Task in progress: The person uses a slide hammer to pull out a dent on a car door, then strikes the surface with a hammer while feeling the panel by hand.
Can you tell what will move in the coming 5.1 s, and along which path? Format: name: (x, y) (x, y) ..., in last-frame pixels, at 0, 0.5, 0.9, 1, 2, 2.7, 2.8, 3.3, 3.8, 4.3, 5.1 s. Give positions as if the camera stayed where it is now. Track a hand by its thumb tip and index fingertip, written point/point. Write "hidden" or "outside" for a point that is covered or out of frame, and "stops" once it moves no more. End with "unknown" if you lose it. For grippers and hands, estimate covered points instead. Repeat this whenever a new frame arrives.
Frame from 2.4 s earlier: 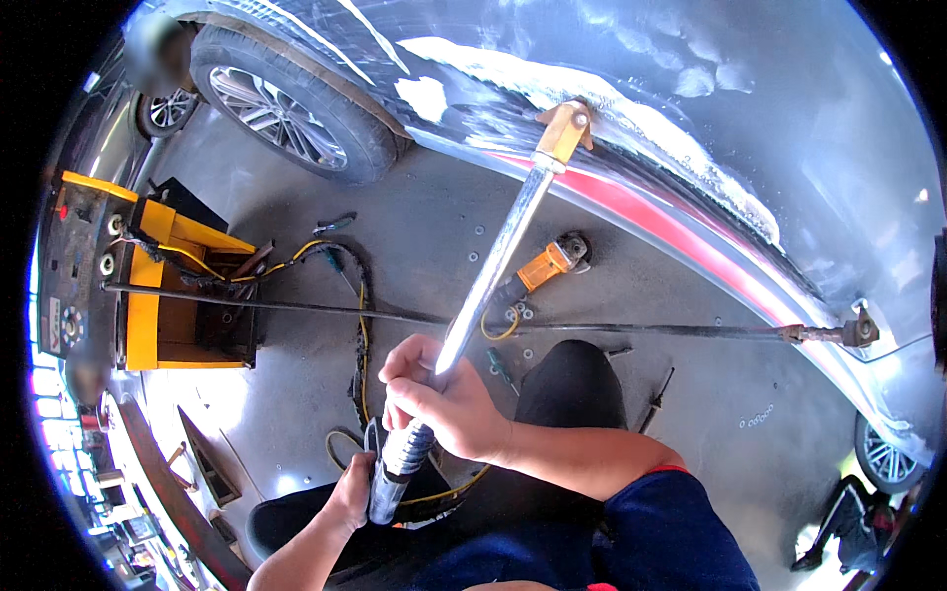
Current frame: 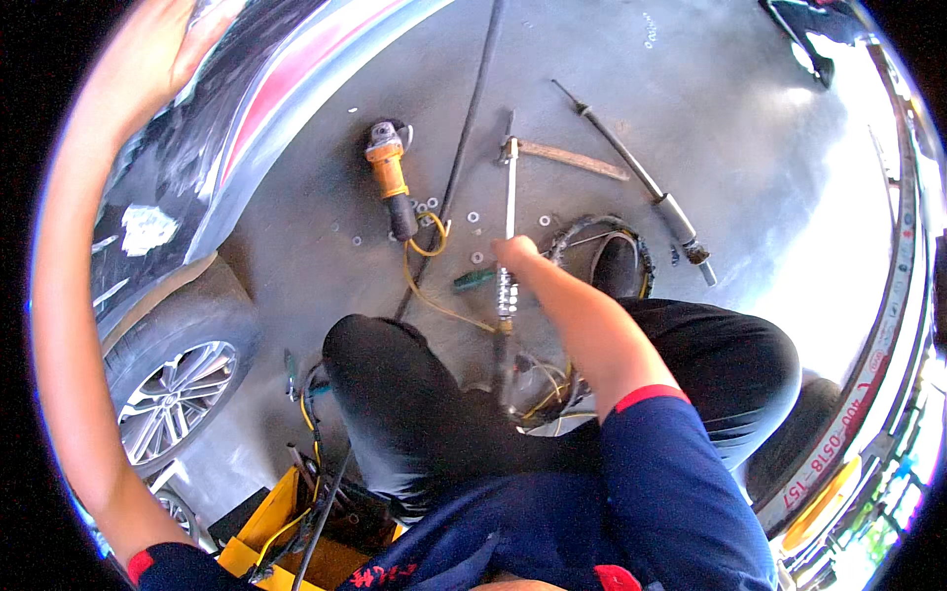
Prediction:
chrome slide hammer dent puller with brass tip: (509, 259) (491, 239) (464, 248) stops
body hammer with wooden handle: (559, 155) (559, 155) (559, 155) (543, 157) (529, 142) (276, 190) (265, 196) (278, 151) (298, 164) (208, 241) (157, 212)
right hand: (486, 247)/(495, 256) (472, 251)/(487, 254) (524, 167)/(521, 152) (556, 174)/(550, 149) (518, 126)/(529, 128) (308, 190)/(326, 193) (299, 190)/(316, 198) (316, 147)/(333, 173) (310, 138)/(321, 161) (193, 247)/(201, 248) (146, 268)/(152, 250)

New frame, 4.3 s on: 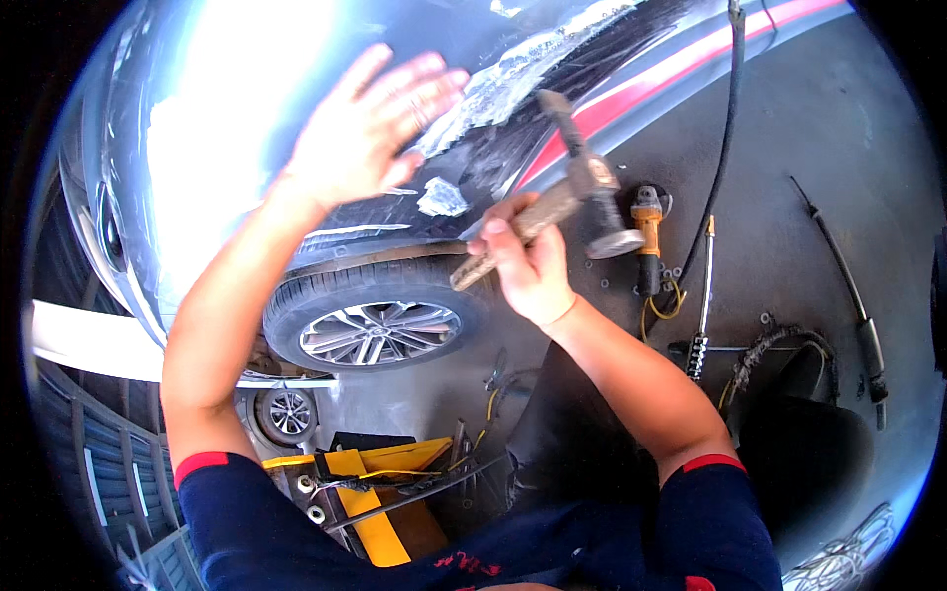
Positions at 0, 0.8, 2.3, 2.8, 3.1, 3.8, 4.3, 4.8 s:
body hammer with wooden handle: (533, 220) (474, 190) (472, 211) (468, 196) (478, 188) (477, 179) (519, 254) (560, 220)
left hand: (413, 141)/(439, 59) (340, 68)/outside (341, 68)/outside unknown
right hand: (498, 221)/(501, 225) (441, 219)/(450, 209) (443, 240)/(449, 239) (428, 234)/(446, 205) (447, 206)/(456, 210) (440, 218)/(453, 190) (483, 253)/(492, 258) (522, 222)/(527, 228)

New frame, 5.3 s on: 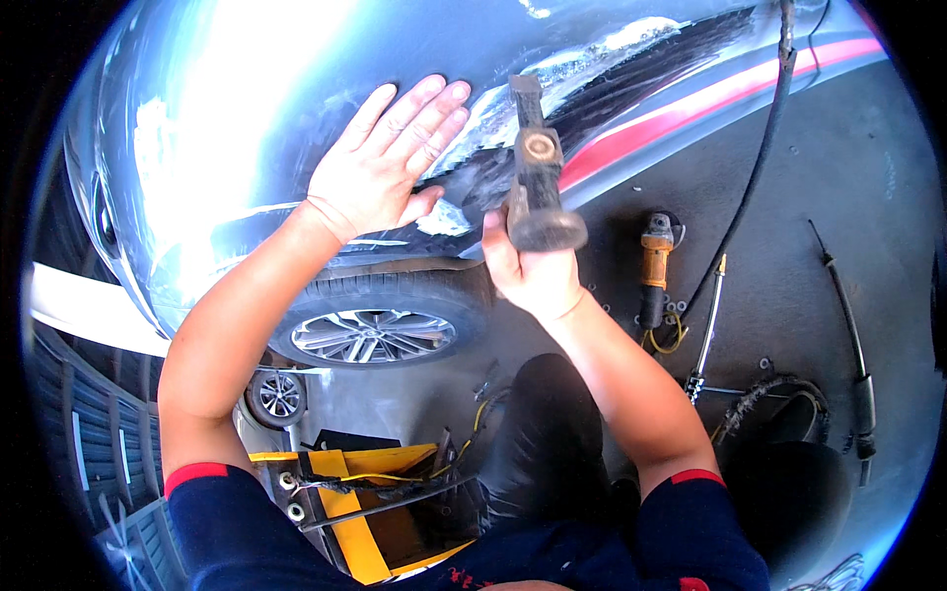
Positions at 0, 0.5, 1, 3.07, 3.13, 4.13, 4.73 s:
body hammer with wooden handle: (525, 195) (537, 194) (548, 203) (788, 310) (791, 308) (778, 327) (782, 331)
right hand: (485, 229)/(498, 210) (493, 220)/(504, 203) (498, 220)/(515, 198) (767, 291)/(778, 292) (785, 304)/(797, 305) (770, 312)/(779, 292) (701, 353)/(718, 355)

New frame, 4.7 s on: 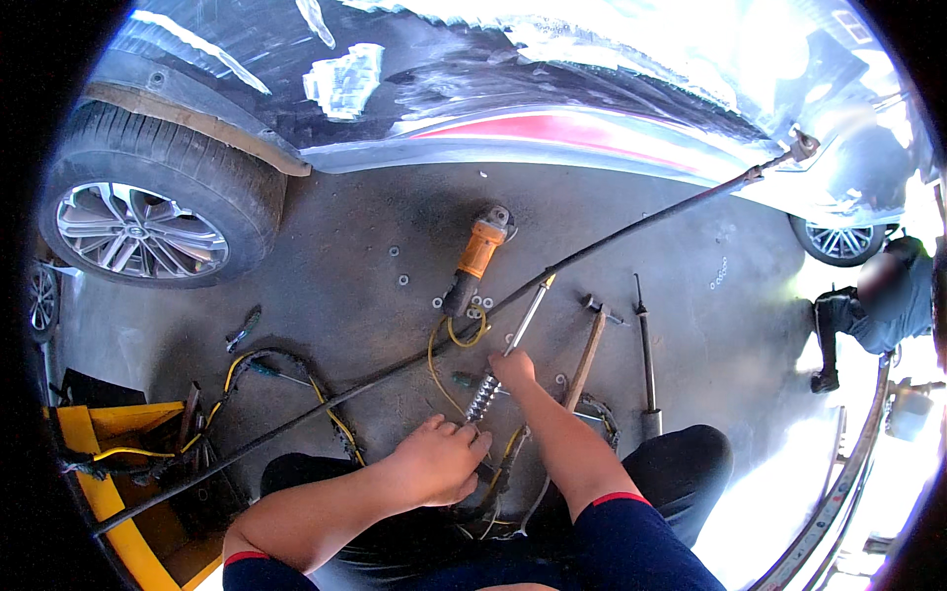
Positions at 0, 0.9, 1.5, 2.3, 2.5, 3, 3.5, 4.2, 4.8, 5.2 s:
chrome slide hammer dent puller with brass tip: (503, 359) (493, 368) (494, 363) (504, 368) (513, 378) (562, 381) (477, 298) (484, 288) (483, 287) (477, 280)
left hand: (468, 476)/(484, 434) (582, 117)/(657, 88) (508, 132)/(571, 83) (506, 159)/(545, 89) (486, 171)/(520, 100) (520, 203)/(538, 132) (434, 454)/(459, 465) (478, 477)/(489, 467) (475, 461)/(491, 465) (454, 460)/(467, 458)
right hand: (492, 354)/(505, 360) (486, 359)/(492, 370) (488, 357)/(490, 370) (499, 354)/(494, 364) (514, 352)/(504, 363) (532, 372)/(534, 398) (454, 311)/(488, 368) (451, 308)/(494, 368) (450, 354)/(449, 346) (464, 343)/(463, 338)

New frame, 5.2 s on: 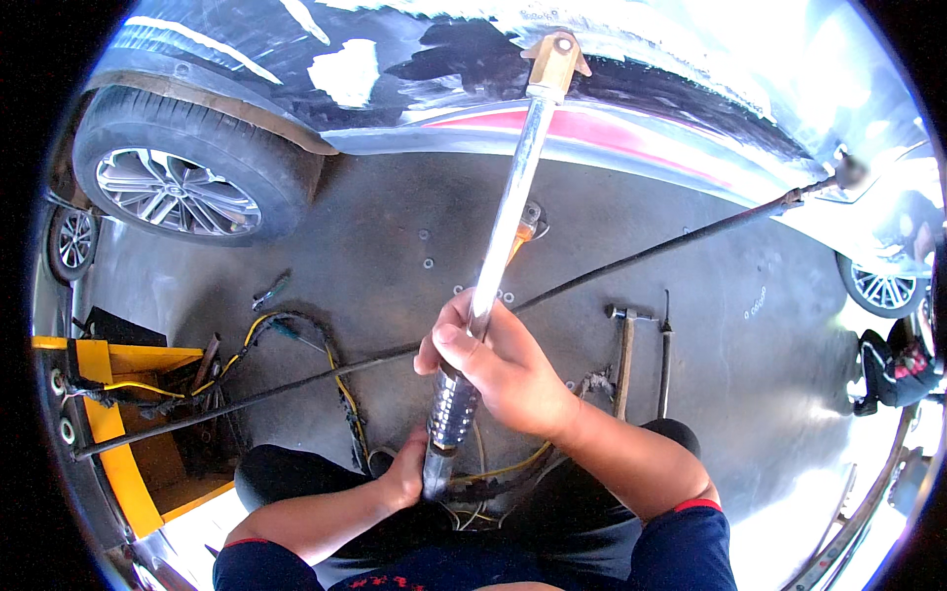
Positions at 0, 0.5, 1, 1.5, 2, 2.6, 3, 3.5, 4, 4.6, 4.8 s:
chrome slide hammer dent puller with brass tip: (490, 273) (494, 282) (503, 277) (510, 270) (504, 270) (497, 279) (509, 270) (504, 266) (485, 263) (508, 271) (511, 272)
left hand: (442, 447)/(456, 448) (473, 483)/(486, 477) (475, 467)/(484, 471) (457, 429)/(473, 439) (450, 429)/(473, 440) (475, 475)/(482, 472) (467, 437)/(487, 447) (454, 427)/(466, 434) (426, 419)/(443, 420) (459, 434)/(477, 440) (456, 435)/(477, 446)
right hand: (441, 336)/(445, 331) (464, 336)/(454, 350) (467, 331)/(459, 346) (466, 280)/(458, 284) (440, 339)/(451, 326) (464, 333)/(462, 334) (487, 301)/(474, 324) (451, 293)/(449, 291) (444, 341)/(451, 307) (481, 312)/(471, 332) (481, 308)/(471, 330)

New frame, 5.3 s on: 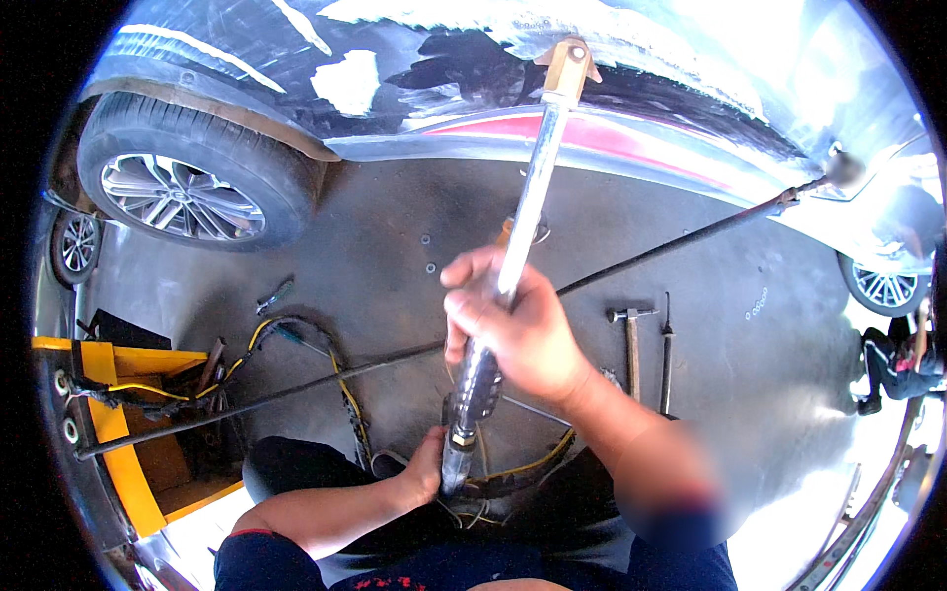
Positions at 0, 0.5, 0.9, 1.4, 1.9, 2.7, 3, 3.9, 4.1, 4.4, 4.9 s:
chrome slide hammer dent puller with brass tip: (512, 267) (498, 261) (511, 271) (493, 270) (510, 266) (506, 262) (506, 270) (467, 312) (445, 303) (482, 314) (483, 310)
left hand: (449, 428)/(469, 441) (425, 418)/(448, 423) (460, 439)/(480, 451) (477, 451)/(487, 455) (464, 440)/(483, 445) (436, 440)/(460, 445) (442, 448)/(467, 447) (395, 490)/(421, 480) (361, 490)/(383, 481) (436, 492)/(462, 493) (430, 488)/(460, 487)
right hand: (454, 301)/(453, 284) (442, 340)/(452, 318) (459, 347)/(476, 345) (449, 356)/(466, 361) (461, 332)/(466, 347) (468, 311)/(464, 352) (472, 318)/(472, 358) (441, 377)/(431, 331) (438, 352)/(427, 302) (469, 368)/(480, 330) (474, 345)/(483, 320)

